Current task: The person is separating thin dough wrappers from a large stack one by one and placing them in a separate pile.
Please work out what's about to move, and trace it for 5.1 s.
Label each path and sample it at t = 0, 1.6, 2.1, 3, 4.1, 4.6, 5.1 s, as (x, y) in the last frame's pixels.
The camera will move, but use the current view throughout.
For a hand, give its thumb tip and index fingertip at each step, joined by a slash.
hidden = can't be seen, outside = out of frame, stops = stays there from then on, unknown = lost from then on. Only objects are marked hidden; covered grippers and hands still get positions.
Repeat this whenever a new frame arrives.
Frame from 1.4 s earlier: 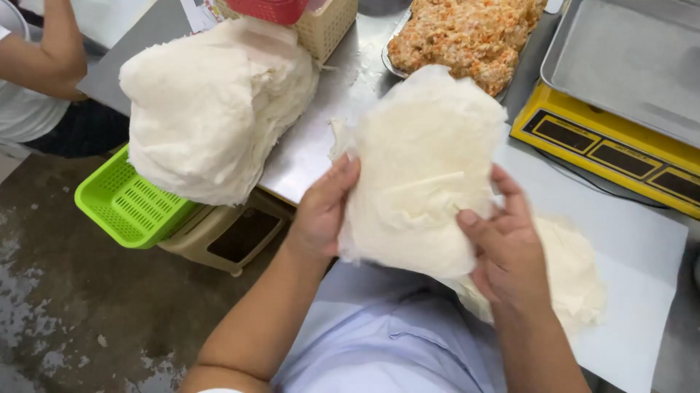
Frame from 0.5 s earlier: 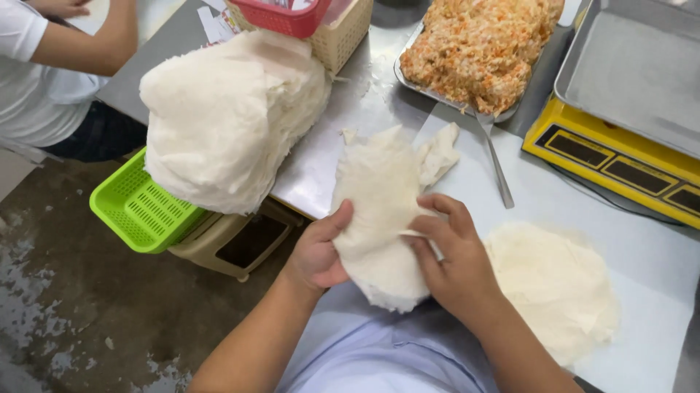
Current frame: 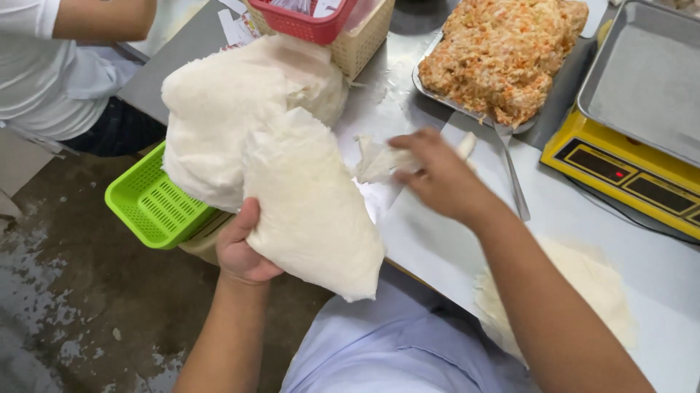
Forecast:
thin stack of round dough wrappers: (310, 207) (456, 260) (521, 257) (529, 309) (594, 301) (589, 310) (604, 327)
torn dough wrapper scrap: (381, 160) (661, 280) outside hidden hidden hidden hidden
left hand: (243, 192)/(291, 176) (391, 217)/(431, 223) (479, 219)/(521, 216) (489, 250)/(532, 272) (561, 322)/(575, 278) (567, 319)/(571, 298) (560, 298)/(568, 289)
right hand: (398, 177)/(390, 142) (583, 276)/(589, 285) outside (674, 389)/(677, 309) (570, 321)/(557, 316) (609, 328)/(596, 326) (662, 364)/(657, 361)

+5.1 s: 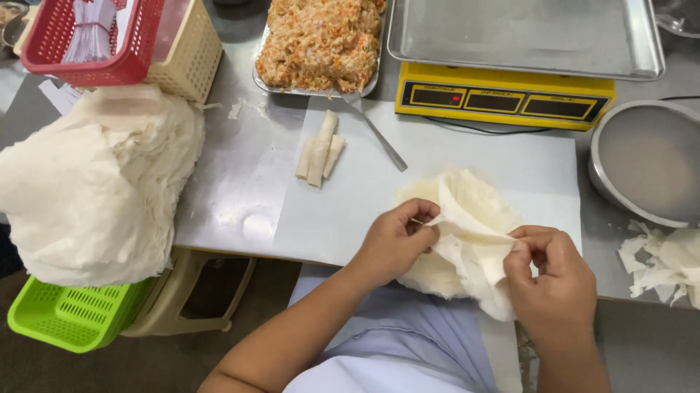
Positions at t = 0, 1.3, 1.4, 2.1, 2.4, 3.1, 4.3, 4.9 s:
thin stack of round dough wrappers: (472, 240) (553, 247) (590, 226) (463, 262) (455, 261) (448, 263) (245, 212) (245, 212)
single thin dough wrapper: hidden hidden hidden hidden hidden (501, 245) (451, 214) (448, 227)
left hand: (433, 231)/(440, 220) (477, 261)/(467, 210) (455, 250)/(453, 205) (432, 241)/(427, 188) (437, 221)/(432, 212) (453, 246)/(440, 197) (380, 234)/(384, 212) (400, 223)/(396, 204)
right hand: (519, 252)/(517, 251) (601, 238)/(624, 216) (604, 261)/(634, 236) (493, 221)/(500, 232) (489, 225)/(502, 201) (489, 242)/(473, 240) (429, 262)/(428, 246) (500, 243)/(496, 231)

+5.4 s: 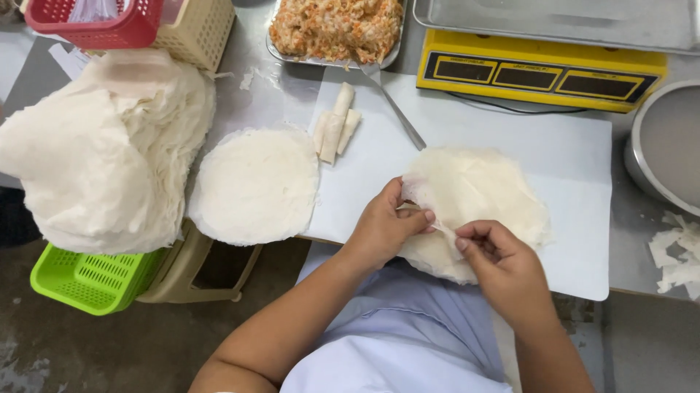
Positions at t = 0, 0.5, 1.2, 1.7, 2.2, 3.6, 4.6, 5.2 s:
single thin dough wrapper: (472, 207) (475, 201) (469, 194) (471, 203) (458, 194) (493, 204) (490, 223) (478, 216)
left hand: (432, 214)/(427, 191) (442, 237)/(440, 206) (451, 232)/(446, 213) (431, 241)/(439, 221) (442, 230)/(452, 216) (366, 161)/(373, 163) (487, 224)/(502, 169) (463, 186)/(456, 188)
right hand: (461, 244)/(457, 236) (454, 238)/(456, 236) (470, 229)/(467, 223) (492, 204)/(495, 204) (467, 210)/(472, 194) (617, 178)/(611, 187) (496, 205)/(490, 198) (682, 273)/(690, 255)

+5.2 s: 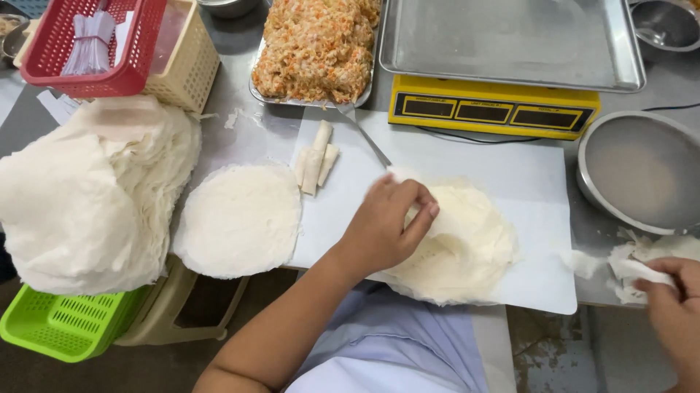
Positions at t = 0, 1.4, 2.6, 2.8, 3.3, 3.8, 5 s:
single thin dough wrapper: (448, 235) (444, 248) (453, 224) (452, 222) (479, 218) (521, 203) (464, 220)
left hand: (433, 208)/(428, 210) (417, 238)/(423, 233) (421, 233)/(422, 225) (417, 231)/(420, 226) (426, 239)/(416, 233) (330, 198)/(320, 198) (429, 205)/(434, 193)
right hand: (642, 280)/(646, 263) (478, 234)/(470, 231) (450, 224)/(447, 200) (439, 235)/(445, 205) (479, 217)/(499, 204) (661, 188)/(643, 190) (505, 216)/(500, 206)

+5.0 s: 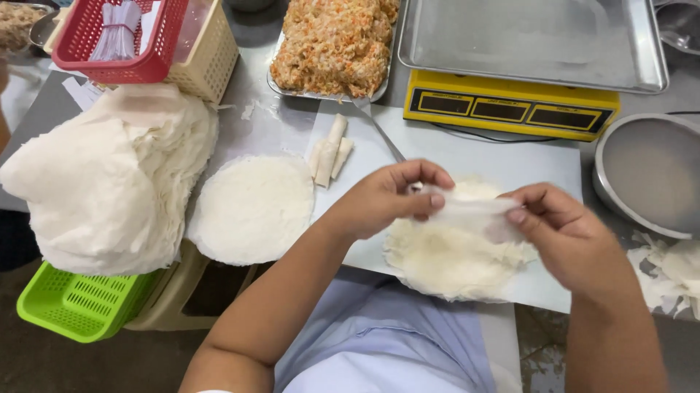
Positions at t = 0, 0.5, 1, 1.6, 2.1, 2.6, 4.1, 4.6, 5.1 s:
thin stack of round dough wrappers: (253, 210) (253, 210) (253, 210) (257, 209) (256, 199) (516, 207) (455, 216) stops
single thin dough wrapper: (476, 216) (511, 215) (482, 212) (492, 143) (460, 227) hidden hidden hidden hidden
left hand: (442, 199)/(447, 187) (489, 206)/(492, 201) (445, 194)/(451, 192) (241, 207)/(207, 200) (222, 184)/(210, 190) (427, 166)/(433, 163) (418, 248)/(393, 183) (429, 244)/(419, 208) (429, 247)/(417, 204)
right hand: (516, 214)/(511, 204) (556, 200)/(537, 196) (521, 246)/(509, 226) (531, 154)/(526, 154) (501, 256)/(496, 248) outside (473, 269)/(443, 238) (443, 259)/(443, 237) (438, 246)/(440, 242)

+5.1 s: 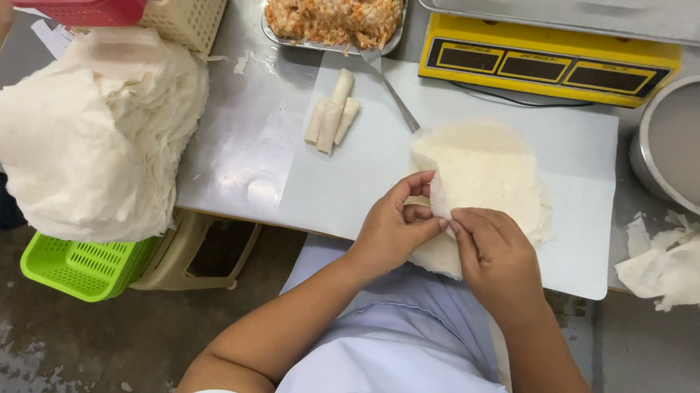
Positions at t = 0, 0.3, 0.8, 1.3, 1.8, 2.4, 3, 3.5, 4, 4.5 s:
thin stack of round dough wrappers: (479, 188) (480, 187) (479, 184) (479, 183) (482, 182) (481, 186) (476, 192) (498, 196) stops
left hand: (442, 225)/(431, 176) (440, 223)/(431, 187) (436, 220)/(431, 198) (437, 220)/(426, 193) (435, 225)/(431, 198) (427, 221)/(425, 185) (426, 222)/(457, 204) (484, 217)/(497, 214) (477, 199)/(495, 192) (480, 177)/(479, 180)
right hand: (453, 224)/(455, 219) (472, 208)/(467, 213) (463, 208)/(463, 208) (457, 211)/(454, 206) (446, 207)/(447, 198) (452, 212)/(459, 198) (490, 212)/(467, 218) (485, 258)/(504, 228) (504, 223)/(489, 209) (511, 219)/(494, 205)

